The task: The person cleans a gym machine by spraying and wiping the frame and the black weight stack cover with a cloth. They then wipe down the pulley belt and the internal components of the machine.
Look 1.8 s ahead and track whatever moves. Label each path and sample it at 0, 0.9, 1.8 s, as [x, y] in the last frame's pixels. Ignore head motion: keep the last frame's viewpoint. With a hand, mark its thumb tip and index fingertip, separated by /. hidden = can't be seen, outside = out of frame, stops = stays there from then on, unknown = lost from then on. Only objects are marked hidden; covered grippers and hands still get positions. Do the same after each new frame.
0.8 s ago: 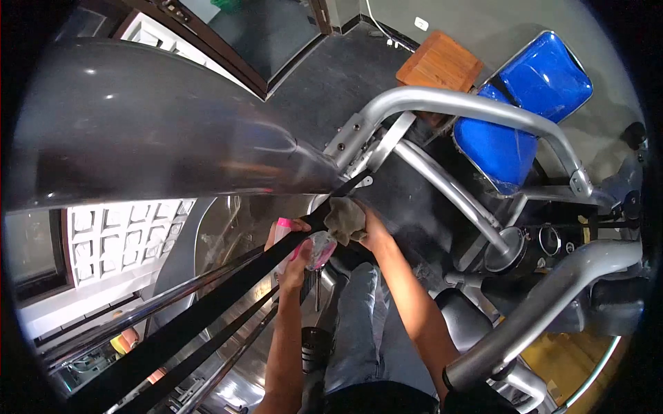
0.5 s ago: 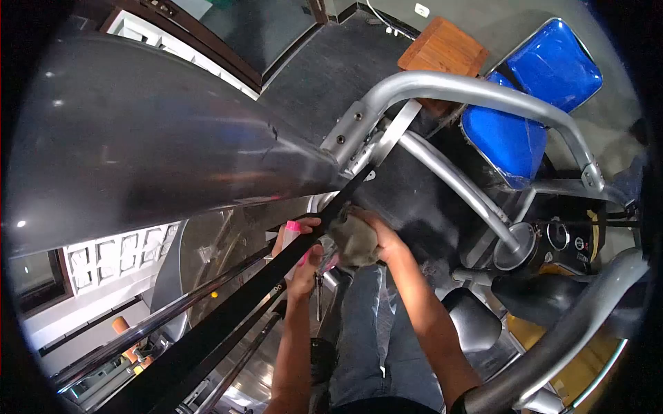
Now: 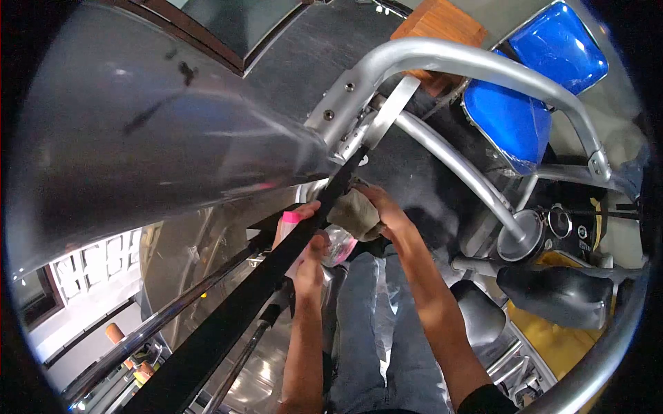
clear spray bottle with pink nozzle: [316, 243] [337, 228] [342, 230]
olive-gray cloth: [354, 213] [357, 193] [357, 171]
left hand: [317, 237]/[304, 203] [338, 211]/[324, 196] [346, 206]/[346, 203]
right hand: [355, 183]/[342, 187] [361, 165]/[349, 170] [363, 153]/[355, 154]

